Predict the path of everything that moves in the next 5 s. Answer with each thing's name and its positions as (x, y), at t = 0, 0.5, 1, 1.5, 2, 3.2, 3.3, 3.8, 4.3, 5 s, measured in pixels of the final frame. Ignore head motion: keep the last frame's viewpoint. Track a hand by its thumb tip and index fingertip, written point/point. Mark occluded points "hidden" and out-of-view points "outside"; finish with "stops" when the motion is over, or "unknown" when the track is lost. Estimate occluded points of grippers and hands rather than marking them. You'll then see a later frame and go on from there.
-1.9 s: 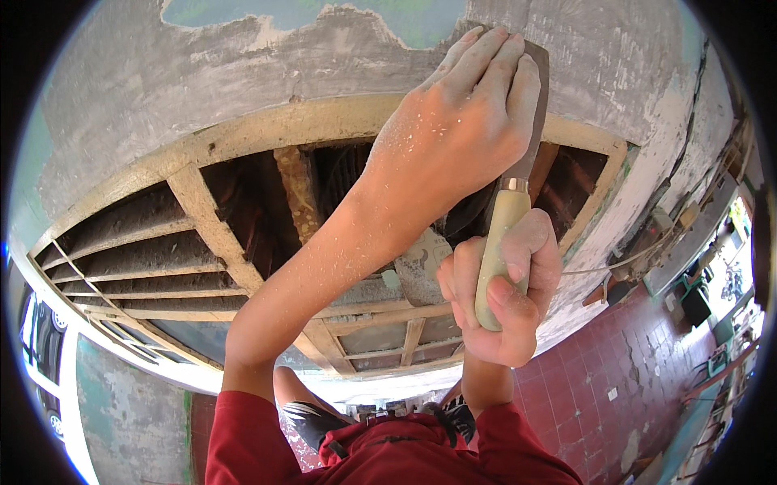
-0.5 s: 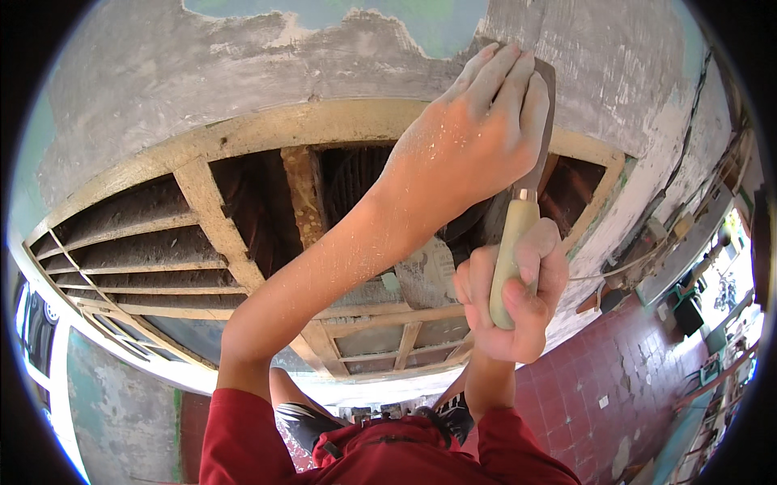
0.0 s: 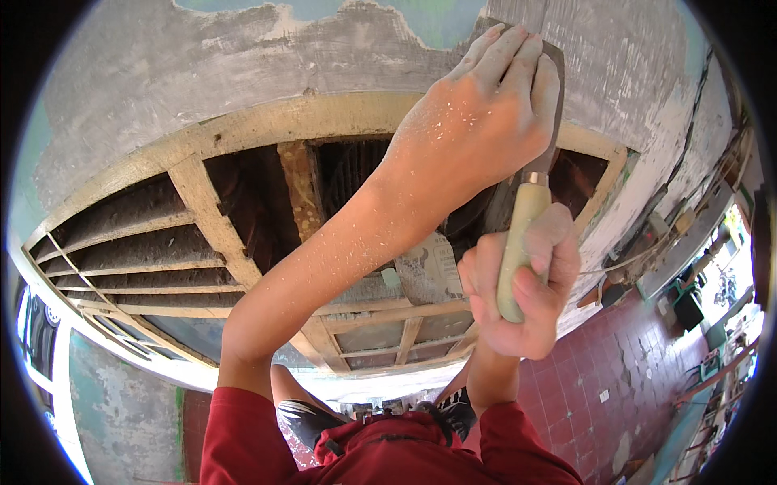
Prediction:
wide metal paint scraper with pale green handle: (533, 154) (537, 156) (535, 151) (541, 148) (523, 159) (538, 145) (535, 160) (530, 149) (537, 136) (534, 134)
left hand: (518, 102)/(530, 65) (519, 98)/(541, 62) (512, 99)/(542, 60) (514, 91)/(541, 53) (508, 103)/(535, 65) (513, 93)/(543, 54) (514, 103)/(545, 62) (506, 97)/(543, 55) (509, 86)/(548, 42) (518, 92)/(540, 47)
right hand: (527, 276)/(532, 268) (535, 275)/(534, 268) (532, 271)/(530, 266) (532, 258)/(540, 250) (513, 258)/(522, 256) (525, 254)/(534, 246) (526, 267)/(535, 258) (515, 258)/(525, 250) (516, 254)/(529, 246) (509, 274)/(518, 271)

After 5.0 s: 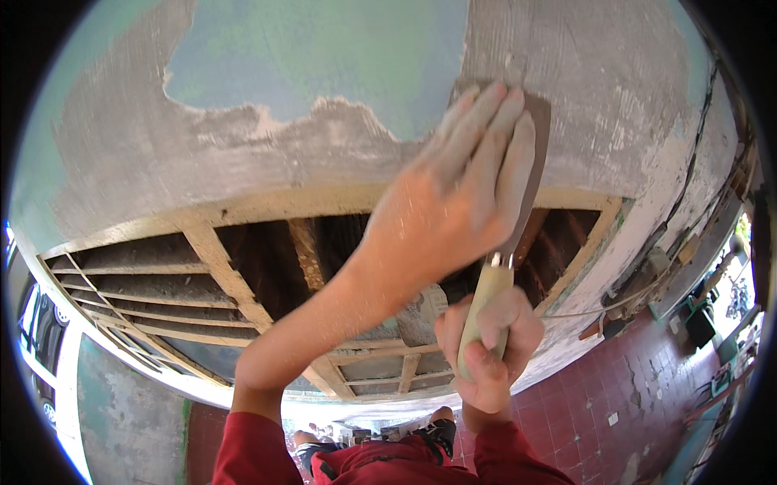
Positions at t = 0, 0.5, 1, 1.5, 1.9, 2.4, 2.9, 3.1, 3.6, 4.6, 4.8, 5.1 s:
wide metal paint scraper with pale green handle: (500, 218) (497, 225) (486, 224) (486, 212) (492, 217) (491, 199) (493, 194) (494, 198) (497, 169) (513, 126) (514, 142) (522, 125)
left hand: (493, 168)/(515, 120) (495, 186)/(506, 132) (484, 193)/(501, 142) (499, 177)/(511, 129) (500, 174)/(513, 125) (501, 161)/(514, 117) (501, 161)/(516, 110) (500, 160)/(515, 111) (502, 137)/(521, 87) (505, 105)/(530, 51) (502, 110)/(529, 54) (511, 104)/(530, 48)
right hand: (468, 345)/(478, 341) (450, 369)/(464, 365) (476, 323)/(479, 299) (468, 306)/(463, 314) (474, 313)/(471, 318) (472, 298)/(467, 306) (479, 288)/(473, 298) (483, 292)/(477, 302) (484, 271)/(479, 279) (511, 223)/(504, 230) (513, 232)/(509, 241) (528, 223)/(522, 231)

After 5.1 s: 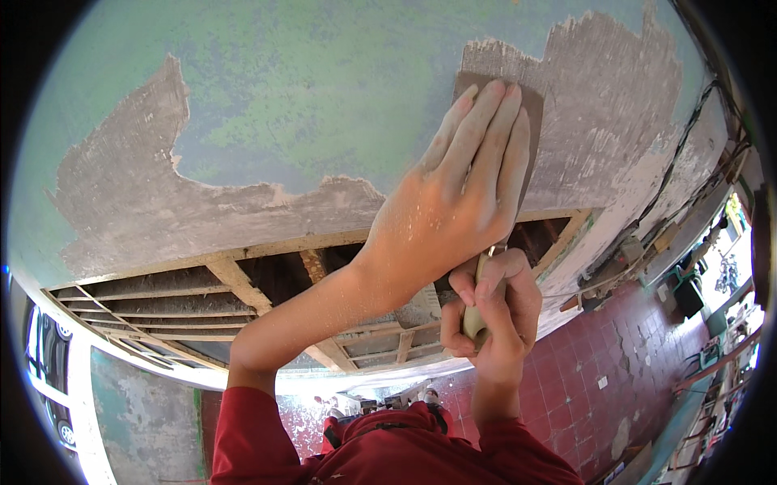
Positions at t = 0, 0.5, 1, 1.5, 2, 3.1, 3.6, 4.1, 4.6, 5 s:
wide metal paint scraper with pale green handle: (492, 199) (500, 196) (493, 204) (499, 184) (502, 181) (431, 281) (437, 275) (451, 271) stops
left hand: (487, 166)/(511, 117) (489, 157)/(515, 112) (490, 164)/(507, 115) (496, 148)/(513, 100) (497, 151)/(516, 98) (430, 273)/(454, 265) (426, 238)/(459, 250) (446, 225)/(474, 256) (438, 230)/(471, 249) (441, 225)/(475, 241)
right hand: (486, 279)/(481, 287) (498, 277)/(494, 283) (491, 282)/(486, 288) (498, 266)/(501, 269) (502, 264)/(499, 265) (431, 341)/(446, 287) (434, 334)/(449, 274) (440, 342)/(441, 311) (435, 346)/(422, 354) (435, 343)/(424, 354)

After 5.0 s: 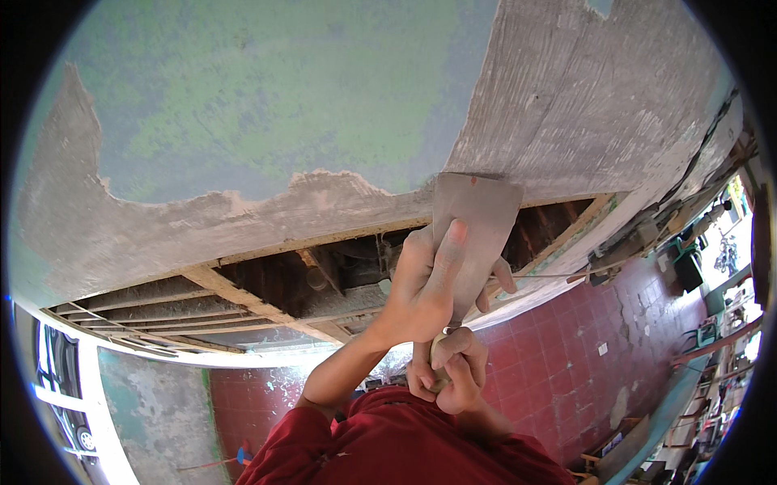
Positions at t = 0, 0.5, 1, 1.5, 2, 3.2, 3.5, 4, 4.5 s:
wide metal paint scraper with pale green handle: (465, 272) (464, 276) (467, 277) (468, 272) (473, 262) (478, 262) (486, 253) (479, 270) (487, 250)
left hand: (457, 221)/(495, 232) (457, 225)/(493, 246) (457, 228)/(484, 258) (459, 215)/(495, 243) (470, 206)/(495, 244) (471, 191)/(505, 227) (470, 178)/(508, 206) (468, 194)/(503, 223) (488, 177)/(515, 204)
right hand: (446, 349)/(433, 364) (450, 355)/(438, 367) (437, 381)/(445, 368) (435, 376)/(444, 370) (443, 371)/(450, 361) (446, 370)/(457, 362) (450, 368)/(461, 359) (449, 378)/(461, 366) (448, 370)/(460, 358)

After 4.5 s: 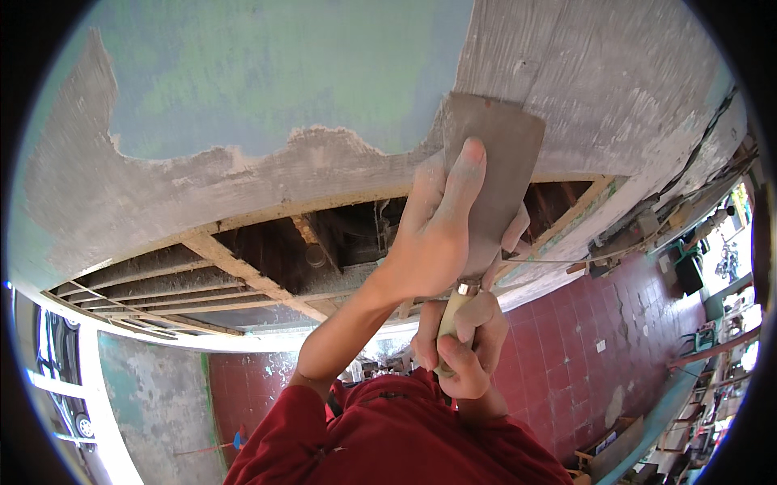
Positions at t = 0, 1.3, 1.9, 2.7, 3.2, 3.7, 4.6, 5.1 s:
wide metal paint scraper with pale green handle: (481, 217) (489, 219) (493, 218) (490, 217) (487, 223) (492, 213) (488, 211) (496, 192)
left hand: (480, 143)/(509, 174) (481, 132)/(523, 186) (481, 141)/(505, 189) (480, 130)/(511, 183) (477, 131)/(509, 178) (484, 120)/(514, 165) (485, 115)/(514, 178) (488, 86)/(519, 153)
right hand: (441, 341)/(454, 330) (448, 339)/(462, 330) (452, 345)/(465, 333) (453, 340)/(468, 327) (450, 340)/(462, 334) (456, 336)/(465, 331) (448, 328)/(464, 316) (450, 323)/(467, 310)

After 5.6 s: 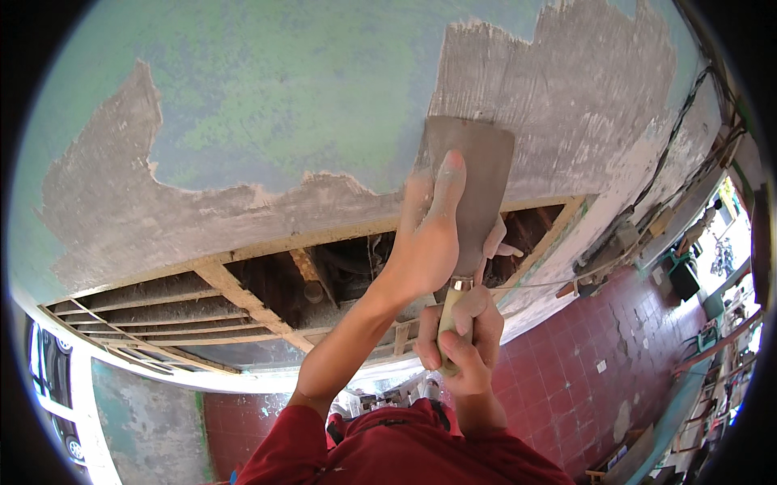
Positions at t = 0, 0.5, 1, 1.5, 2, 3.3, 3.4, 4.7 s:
wide metal paint scraper with pale green handle: (466, 227) (474, 200) (478, 192) (480, 204) (485, 180) (487, 195) (490, 183) (500, 164)
left hand: (455, 139)/(484, 194) (456, 114)/(484, 165) (466, 100)/(503, 146) (471, 113)/(500, 148) (475, 83)/(503, 151) (476, 96)/(511, 139) (477, 85)/(514, 130) (494, 62)/(526, 101)
right hand: (445, 331)/(458, 322) (447, 317)/(462, 306) (455, 313)/(470, 303) (461, 315)/(475, 304) (458, 303)/(473, 293) (463, 312)/(479, 302) (465, 309)/(480, 297) (492, 288)/(506, 276)

